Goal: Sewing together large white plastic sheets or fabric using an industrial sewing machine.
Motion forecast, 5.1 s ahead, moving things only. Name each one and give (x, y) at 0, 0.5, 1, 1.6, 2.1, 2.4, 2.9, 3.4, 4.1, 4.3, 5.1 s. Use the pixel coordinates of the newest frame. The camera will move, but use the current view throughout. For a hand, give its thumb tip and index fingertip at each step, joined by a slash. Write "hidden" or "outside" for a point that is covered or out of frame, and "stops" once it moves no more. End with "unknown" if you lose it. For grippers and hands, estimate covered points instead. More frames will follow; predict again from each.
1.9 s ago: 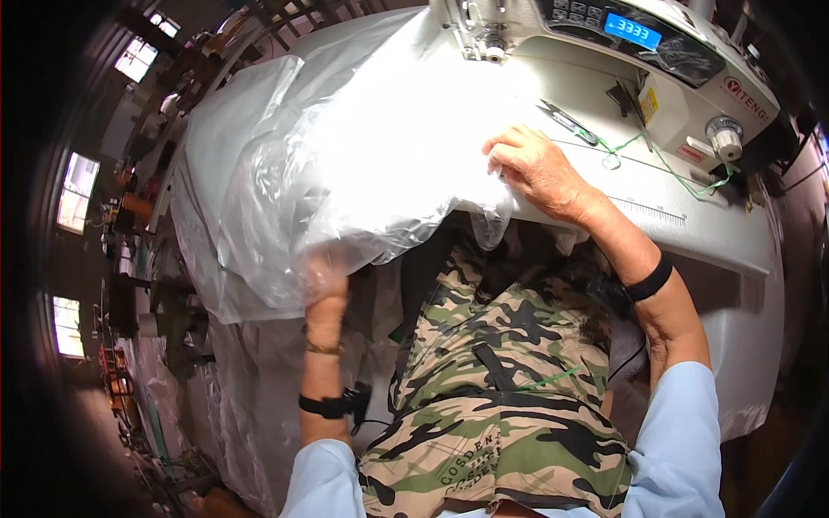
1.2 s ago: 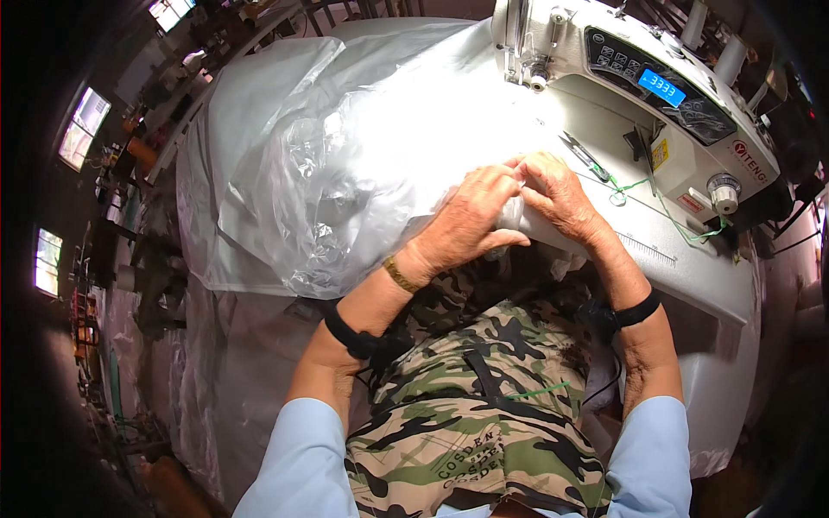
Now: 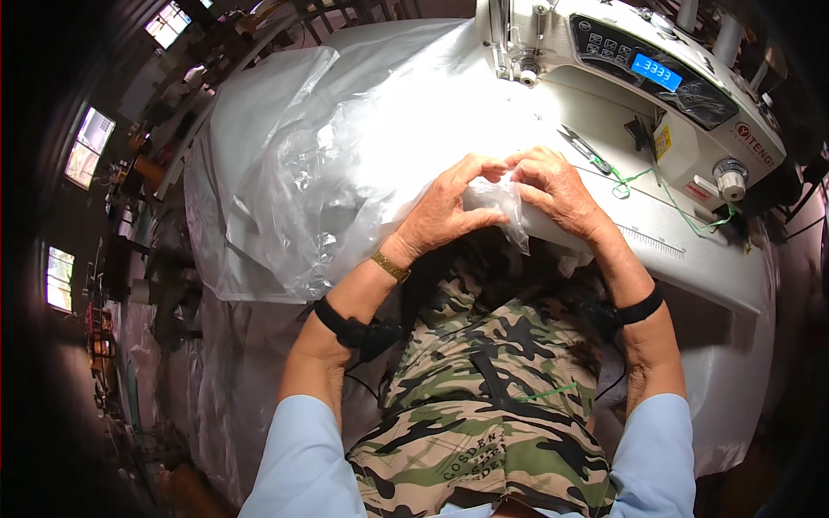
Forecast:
large white plastic sheet with clear liner: (356, 166) (356, 165) (356, 167) (343, 174) (342, 169) (341, 171) (343, 172) (341, 175) (344, 175) (344, 173) (343, 152)
left hand: (506, 224)/(505, 166) (493, 173)/(487, 177) (495, 171)/(483, 165) (506, 174)/(499, 161) (506, 176)/(500, 170) (504, 176)/(501, 170) (509, 185)/(505, 179) (504, 198)/(505, 192) (502, 189)/(498, 188) (504, 186)/(501, 182) (489, 185)/(498, 177)
right hand: (519, 190)/(520, 183) (517, 192)/(523, 183) (516, 189)/(510, 163) (518, 183)/(521, 171) (532, 177)/(535, 164) (531, 178)/(529, 164) (525, 182)/(523, 171) (522, 186)/(516, 176) (529, 188)/(519, 180) (522, 190)/(518, 179) (512, 179)/(511, 169)

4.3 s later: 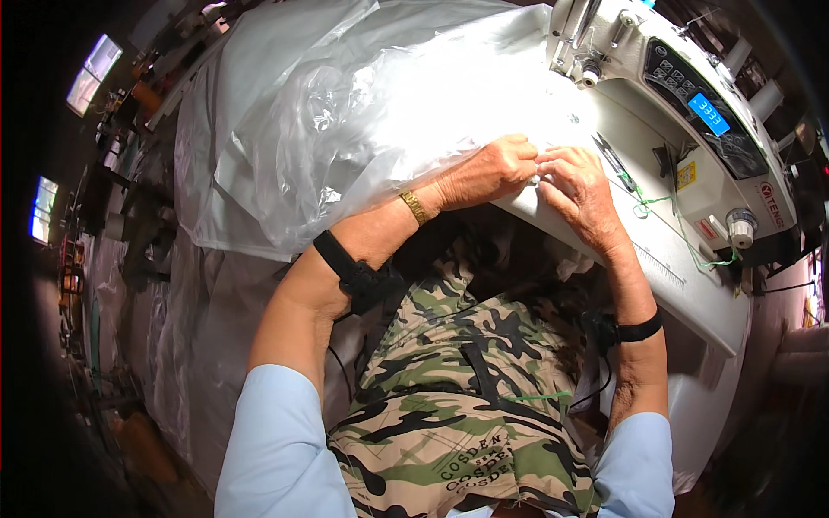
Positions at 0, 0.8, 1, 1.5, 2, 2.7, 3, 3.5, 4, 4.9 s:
large white plastic sheet with clear liner: (363, 127) (363, 107) (360, 96) (353, 97) stops
left hand: (531, 178)/(529, 173) (514, 174)/(526, 167) (509, 170)/(518, 166) (526, 128)/(523, 124) (525, 123)/(517, 119) (531, 111)/(520, 111) (531, 109)/(518, 104) (525, 111)/(522, 101) (520, 117)/(520, 115) (519, 108)/(526, 104)
right hand: (548, 186)/(545, 175) (539, 173)/(539, 162) (531, 163)/(532, 141) (535, 149)/(535, 130) (534, 124)/(541, 119) (542, 111)/(543, 116) (541, 115)/(546, 121) (542, 118)/(548, 120) (548, 128)/(545, 126) (546, 134)/(544, 131)

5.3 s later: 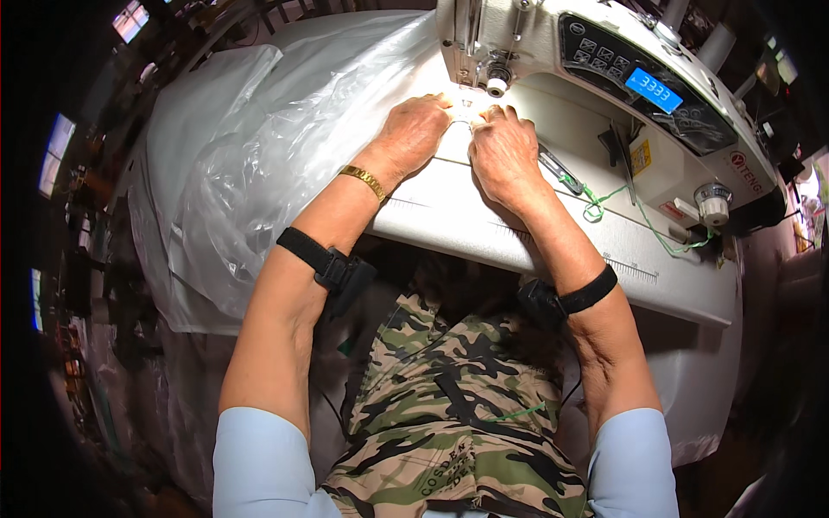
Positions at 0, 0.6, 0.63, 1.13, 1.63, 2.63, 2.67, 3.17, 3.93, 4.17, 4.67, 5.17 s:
large white plastic sheet with clear liner: (278, 162) (273, 164) (271, 166) (254, 188) (254, 188) (254, 188) (254, 188) (254, 188) (265, 176) (278, 166) (221, 263) (270, 243)
left hand: (446, 121)/(457, 113) (442, 119)/(447, 117) (444, 118)/(449, 115) (420, 302)/(425, 286) (420, 314)/(424, 282) (326, 306)/(321, 296) (335, 307)/(331, 297) (338, 334)/(335, 318) (207, 193)/(171, 181) (213, 198)/(214, 192) (128, 262)/(122, 252) (174, 327)/(163, 321)
right hand: (479, 144)/(480, 141) (477, 141)/(479, 138) (477, 141)/(478, 138) (586, 330)/(589, 319) (541, 391)/(532, 388) (564, 342)/(564, 343) (568, 341)/(568, 344) (564, 328)/(566, 323) (334, 227)/(324, 213) (316, 233)/(302, 222) (329, 272)/(319, 271) (352, 275)/(354, 280)

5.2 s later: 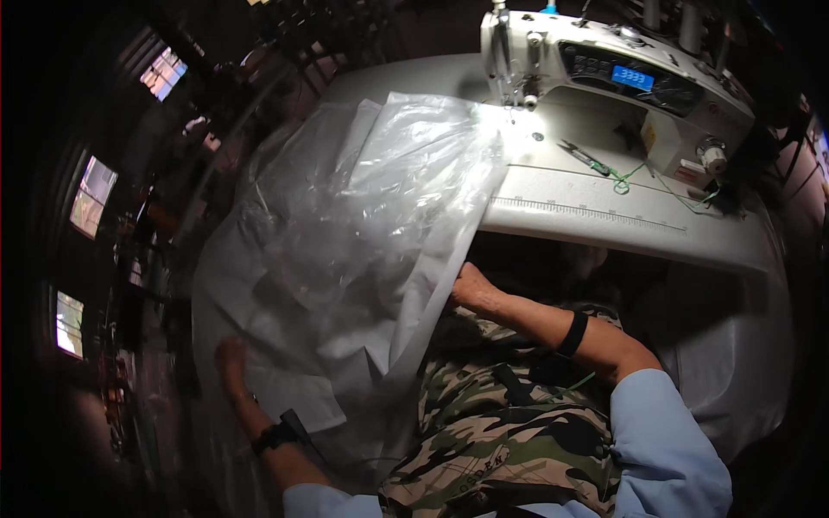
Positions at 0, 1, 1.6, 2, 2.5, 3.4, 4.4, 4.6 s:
large white plastic sheet with clear liner: (350, 259) (387, 241) (395, 248) (394, 250) (382, 246) (378, 244) (383, 220) (391, 221)
left hand: (245, 344)/(234, 338) (392, 182)/(386, 171) (384, 197)/(374, 182) (363, 201)/(358, 188) (490, 213)/(485, 207) (469, 214)/(464, 214) (486, 127)/(484, 121) (487, 118)/(486, 116)
right hand: (428, 278)/(429, 285) (491, 291)/(489, 294) (497, 270)/(514, 252) (494, 281)/(475, 296) (480, 285)/(480, 305) (481, 286)/(477, 300) (553, 126)/(563, 133) (577, 162)/(583, 184)

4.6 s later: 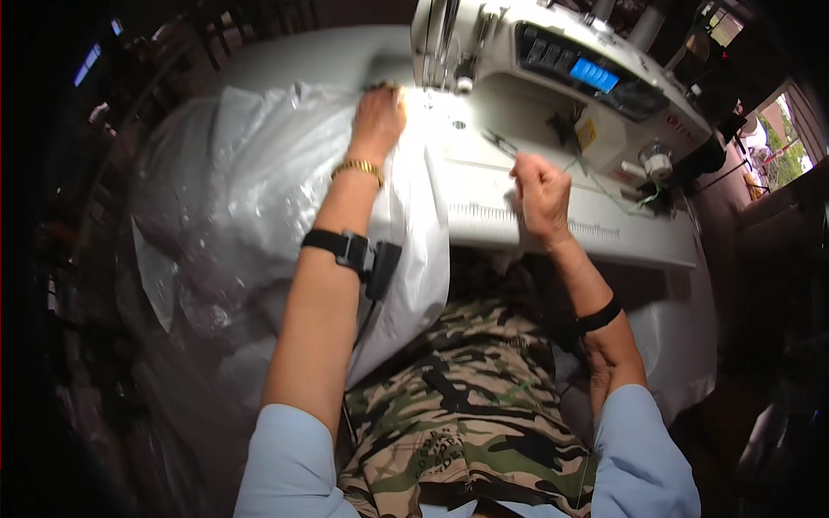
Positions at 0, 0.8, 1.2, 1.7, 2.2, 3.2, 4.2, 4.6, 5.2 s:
large white plastic sheet with clear liner: (285, 220) (270, 226) (272, 234) (285, 245) (280, 271) (274, 287) (278, 295) (277, 284) (279, 244)
left hand: (399, 99)/(398, 97) (393, 94)/(395, 94) (373, 133)/(369, 131) (387, 254)/(379, 250) (417, 294)/(414, 297) (410, 335)/(408, 330) (411, 368)/(423, 321) (408, 356)/(402, 318) (406, 335)/(410, 320)
right hand: (508, 158)/(510, 180) (479, 186)/(492, 197) (469, 196)/(482, 203) (434, 305)/(432, 289) (431, 325)/(424, 323) (406, 384)/(411, 376) (432, 184)/(427, 176) (426, 177)/(421, 170) (418, 159)/(427, 139)

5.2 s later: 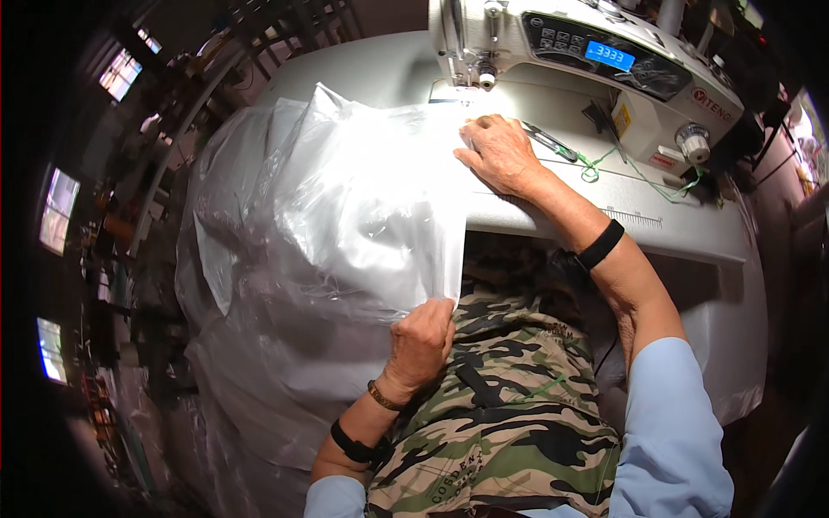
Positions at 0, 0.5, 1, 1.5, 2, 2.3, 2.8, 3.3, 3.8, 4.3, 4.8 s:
large white plastic sheet with clear liner: (330, 233) (331, 200) (323, 176) (308, 230) (332, 233) (334, 244) (311, 263) (314, 270) (331, 277) (324, 287) (316, 304)
left hand: (447, 322)/(451, 306) (448, 240)/(445, 235) (447, 161)/(446, 144) (313, 193)/(310, 179) (313, 187)/(309, 177) (332, 211)/(322, 199) (352, 275)/(338, 286) (331, 286)/(332, 290) (459, 355)/(434, 318) (428, 333)/(425, 322) (446, 341)/(445, 336)
right hand: (460, 154)/(468, 135) (456, 164)/(468, 142) (472, 156)/(463, 146) (432, 253)/(450, 255) (423, 334)/(419, 337) (472, 320)/(477, 331) (429, 260)/(423, 261) (380, 337)/(380, 345) (419, 400)/(421, 404) (473, 327)/(486, 309) (448, 380)/(457, 375)

